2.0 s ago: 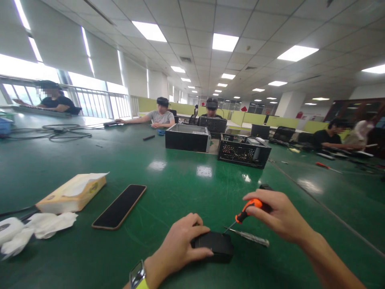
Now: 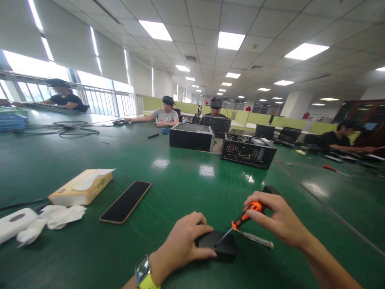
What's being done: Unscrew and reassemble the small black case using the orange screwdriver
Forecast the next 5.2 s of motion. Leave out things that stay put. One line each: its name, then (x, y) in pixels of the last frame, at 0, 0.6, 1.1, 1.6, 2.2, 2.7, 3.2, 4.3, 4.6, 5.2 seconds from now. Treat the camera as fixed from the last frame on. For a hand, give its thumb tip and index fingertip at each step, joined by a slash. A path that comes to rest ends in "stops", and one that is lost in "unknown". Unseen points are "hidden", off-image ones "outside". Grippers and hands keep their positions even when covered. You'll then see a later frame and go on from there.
orange and black screwdriver: (241, 220) (243, 222) (243, 221) (242, 221) (240, 228) (244, 229) (245, 230) (245, 233) (244, 228) (245, 229)
right hand: (246, 211)/(245, 211) (247, 213)/(245, 212) (248, 214)/(246, 212) (248, 214)/(246, 211) (248, 229)/(244, 221) (249, 228)/(243, 212) (250, 228)/(243, 209) (248, 242)/(248, 227) (255, 230)/(242, 213) (254, 227)/(246, 210)

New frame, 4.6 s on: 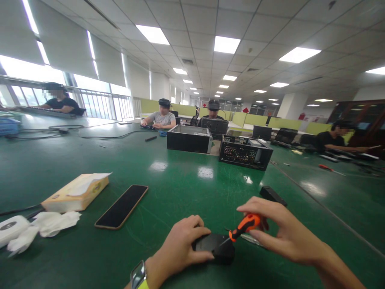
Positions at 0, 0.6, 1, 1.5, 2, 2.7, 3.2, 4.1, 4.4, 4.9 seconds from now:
orange and black screwdriver: (240, 230) (241, 231) (241, 229) (240, 230) (242, 197) (239, 211) stops
clear-handled tester screwdriver: (253, 240) (253, 240) (253, 240) (253, 240) (253, 240) (247, 238) (252, 254) (239, 252) (240, 253) (251, 237)
left hand: (216, 262)/(213, 237) (216, 262)/(212, 236) (215, 262)/(212, 236) (215, 261)/(212, 237) (214, 262)/(212, 237) (216, 265)/(212, 237) (214, 256)/(212, 237) (212, 254)/(207, 242) (210, 248)/(211, 235) (201, 241)/(215, 240)
right hand: (251, 232)/(238, 215) (251, 229)/(242, 211) (253, 231)/(241, 210) (254, 234)/(242, 214) (249, 201)/(247, 198) (251, 242)/(250, 236) (258, 260)/(261, 258) (240, 257)/(247, 260) (244, 258)/(251, 260) (255, 240)/(255, 239)

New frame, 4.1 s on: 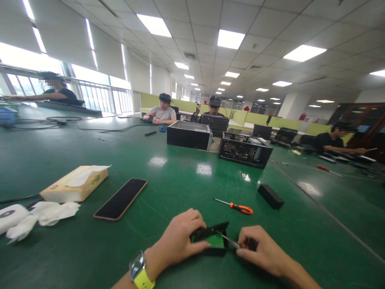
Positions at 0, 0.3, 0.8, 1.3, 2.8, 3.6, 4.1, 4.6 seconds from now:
clear-handled tester screwdriver: (236, 245) (238, 246) (248, 231) (258, 233) stops
small black plastic case: (210, 240) (208, 238) (210, 240) (212, 239) (217, 238) (298, 212) (298, 212) (290, 204)
left hand: (209, 246)/(205, 235) (207, 240)/(209, 229) (198, 234)/(213, 233) (201, 254)/(212, 236) (204, 248)/(202, 219) unknown
right hand: (236, 250)/(243, 253) (240, 251)/(247, 253) (251, 235)/(251, 233) (216, 249)/(215, 229) (222, 247)/(221, 228) (300, 209)/(309, 214) (299, 209)/(308, 214) (282, 202)/(291, 198)

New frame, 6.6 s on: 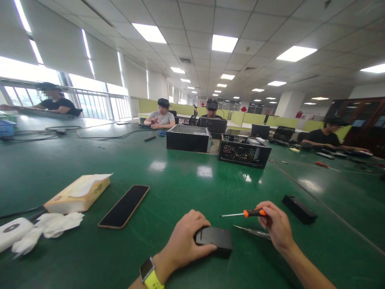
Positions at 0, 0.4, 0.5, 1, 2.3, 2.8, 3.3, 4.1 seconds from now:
orange and black screwdriver: (251, 213) (252, 220) (252, 221) (252, 220) (247, 212) (246, 215) (247, 210) (238, 219)
left hand: (215, 249)/(212, 231) (214, 249)/(212, 231) (214, 249)/(212, 231) (213, 249)/(212, 230) (217, 250)/(214, 229) (217, 253)/(212, 228) (217, 256)/(212, 229) (218, 256)/(212, 229)
right hand: (263, 206)/(257, 210) (262, 210)/(259, 215) (262, 210)/(259, 215) (262, 210)/(259, 214) (255, 211)/(248, 205) (254, 214)/(248, 209) (253, 205)/(250, 205) (245, 213)/(242, 213)

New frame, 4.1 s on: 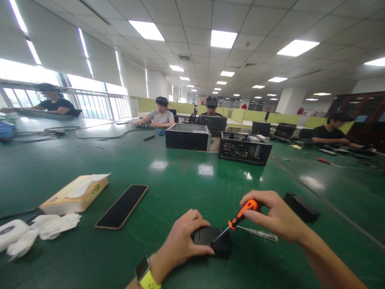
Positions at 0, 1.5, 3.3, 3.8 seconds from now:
orange and black screwdriver: (238, 219) (240, 228) (248, 189) (248, 188)
smartphone in tan case: (123, 206) (123, 206) hidden (122, 192)
right hand: (245, 212)/(242, 212) (246, 230)/(253, 228) (256, 186)/(255, 185) (256, 186)/(255, 186)

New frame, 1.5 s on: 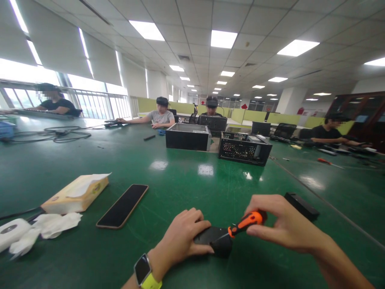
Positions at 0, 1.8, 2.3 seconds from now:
orange and black screwdriver: (239, 227) (247, 188) (248, 188)
smartphone in tan case: (123, 206) hidden (123, 192)
right hand: (245, 228)/(252, 227) (256, 185)/(255, 184) (256, 185)/(255, 185)

